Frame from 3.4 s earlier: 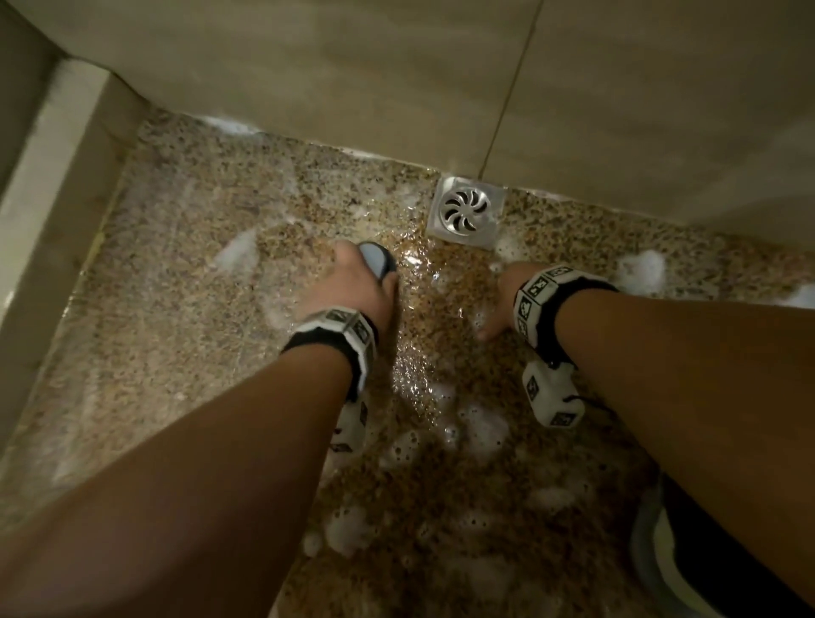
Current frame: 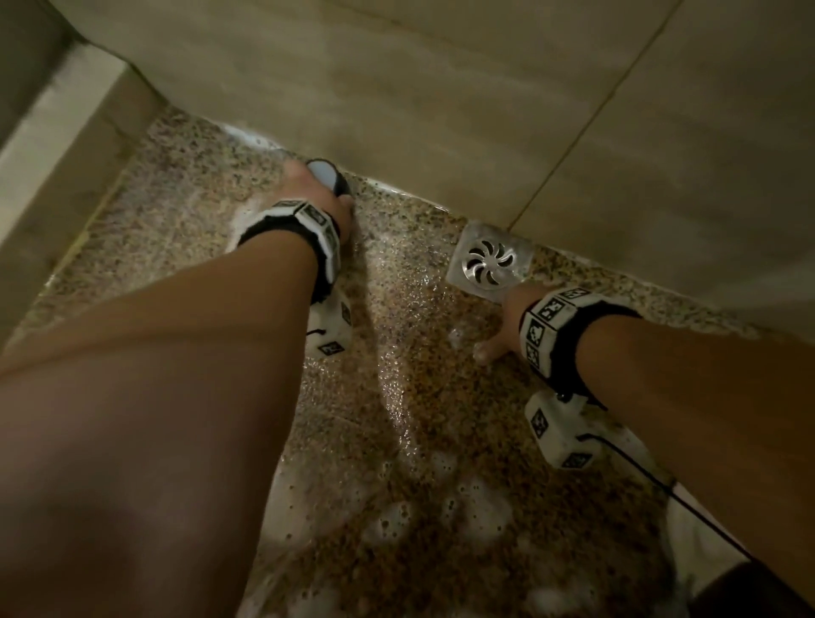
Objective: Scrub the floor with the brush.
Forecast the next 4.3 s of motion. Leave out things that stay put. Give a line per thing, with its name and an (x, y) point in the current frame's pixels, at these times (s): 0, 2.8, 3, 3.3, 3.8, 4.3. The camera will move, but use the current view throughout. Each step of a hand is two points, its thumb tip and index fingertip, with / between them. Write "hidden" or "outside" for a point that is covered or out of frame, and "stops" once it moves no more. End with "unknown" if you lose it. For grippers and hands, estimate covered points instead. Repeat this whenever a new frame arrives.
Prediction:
grey and dark blue scrub brush: (326, 180) hidden (162, 252) (229, 210) (428, 215) (412, 207)
right hand: (481, 349)/(505, 324) (400, 355)/(403, 276) (399, 371)/(398, 261) (411, 361)/(399, 262) (396, 367)/(405, 274) (411, 356)/(415, 292)

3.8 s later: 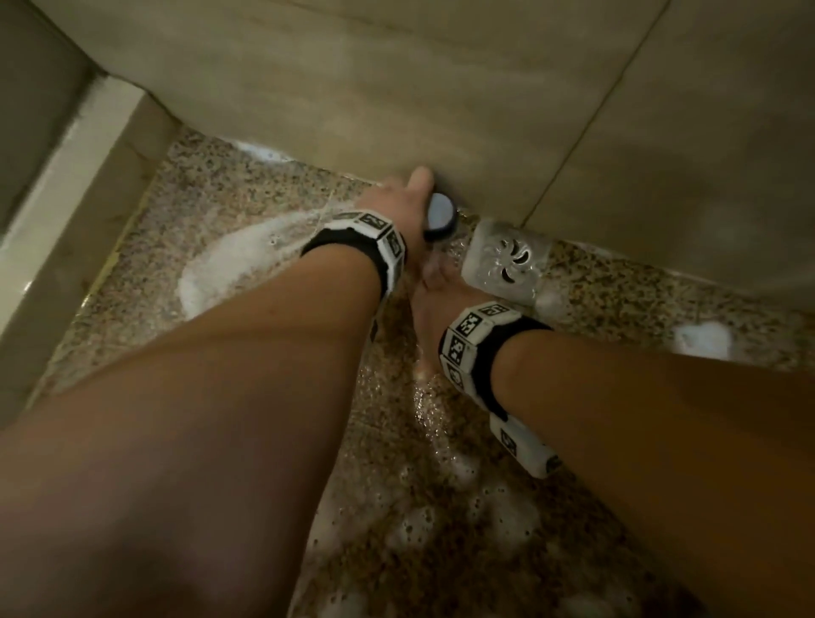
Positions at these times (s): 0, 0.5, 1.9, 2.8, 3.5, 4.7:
grey and dark blue scrub brush: (438, 215) (422, 209) (122, 412) outside outside (451, 413)
left hand: (422, 240)/(418, 199) (420, 237)/(397, 195) (151, 407)/(102, 431) outside outside (467, 431)/(422, 419)
right hand: (414, 370)/(419, 276) (429, 358)/(429, 294) (323, 372)/(316, 266) (319, 390)/(318, 272) (326, 384)/(318, 274) (438, 307)/(425, 244)

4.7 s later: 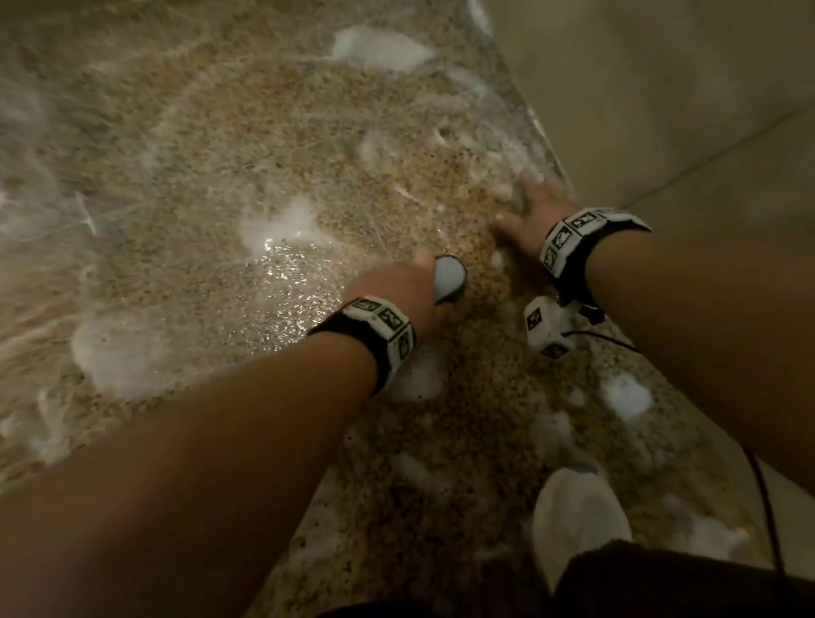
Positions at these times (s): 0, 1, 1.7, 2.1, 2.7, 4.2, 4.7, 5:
grey and dark blue scrub brush: (446, 279) outside (409, 271) (498, 283) (477, 244) (510, 274) (466, 290) (607, 315)
left hand: (446, 299)/(422, 268) (16, 388)/outside (413, 292)/(384, 259) (497, 308)/(479, 270) (430, 290)/(404, 222) (416, 318)/(353, 202) stops
right hand: (496, 215)/(524, 172) (259, 238)/(264, 188) (515, 217)/(529, 174) (543, 246)/(554, 213) (466, 249)/(491, 238) (497, 270)/(524, 276) (452, 293)/(477, 291) (601, 312)/(626, 318)

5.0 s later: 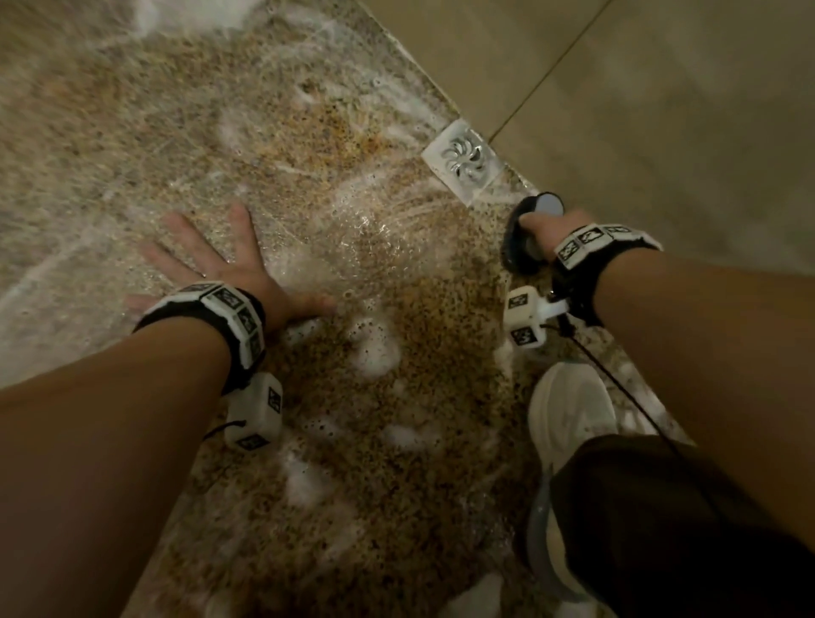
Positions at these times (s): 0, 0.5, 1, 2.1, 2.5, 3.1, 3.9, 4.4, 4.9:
grey and dark blue scrub brush: (528, 227) (471, 242) (271, 254) outside outside outside outside outside outside
left hand: (353, 295)/(234, 199) (351, 295)/(232, 197) (290, 312)/(244, 222) outside outside outside outside outside outside
right hand: (522, 226)/(546, 223) (452, 238)/(482, 244) (241, 263)/(290, 270) outside outside outside outside outside outside

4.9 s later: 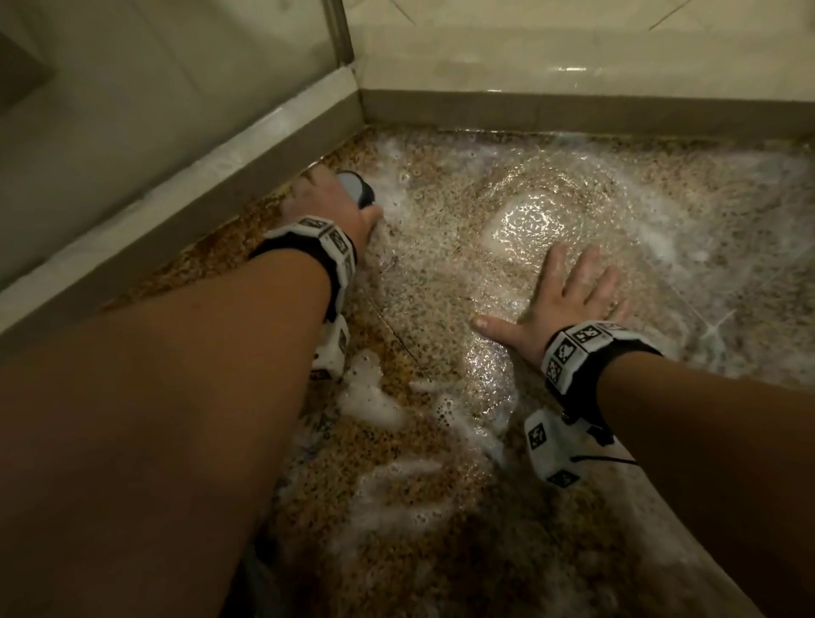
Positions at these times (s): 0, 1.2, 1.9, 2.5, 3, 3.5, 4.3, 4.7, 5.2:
grey and dark blue scrub brush: (353, 191) (311, 176) (341, 159) (348, 171) (345, 159) (318, 171) (356, 148) (496, 182) (388, 143)
left hand: (380, 207)/(321, 183) (334, 201)/(279, 186) (358, 184)/(295, 141) (359, 193)/(312, 158) (357, 182)/(311, 154) (337, 195)/(286, 176) (374, 169)/(324, 157) (493, 212)/(461, 183) (405, 168)/(350, 140)
right hand: (469, 321)/(560, 245) (466, 317)/(559, 241) (466, 314)/(559, 239) (462, 305)/(556, 236) (475, 297)/(557, 236) (509, 217)/(559, 196) (494, 224)/(559, 194) stops

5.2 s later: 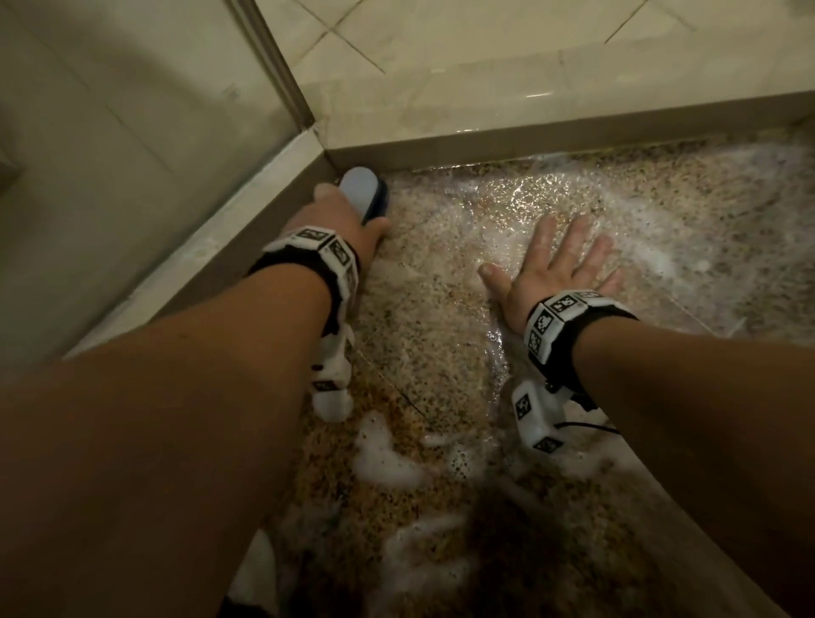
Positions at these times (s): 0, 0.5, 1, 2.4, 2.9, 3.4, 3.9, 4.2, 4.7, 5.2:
grey and dark blue scrub brush: (363, 196) (295, 276) (298, 257) (515, 172) (411, 215) (595, 278) (302, 238) (285, 257) (443, 259) (537, 366)
left hand: (384, 220)/(324, 198) (319, 292)/(263, 283) (320, 276)/(270, 276) (523, 203)/(479, 167) (433, 242)/(378, 215) (599, 310)/(563, 274) (329, 255)/(260, 246) (309, 275)/(242, 269) (459, 290)/(411, 256) (545, 398)/(502, 356)
right hand: (484, 264)/(549, 219) (484, 267)/(546, 223) (482, 268)/(544, 222) (577, 320)/(669, 240) (578, 326)/(665, 240) (698, 290)/(683, 266) (548, 284)/(571, 247) (518, 282)/(564, 224) (573, 267)/(567, 251) (666, 264)/(640, 223)

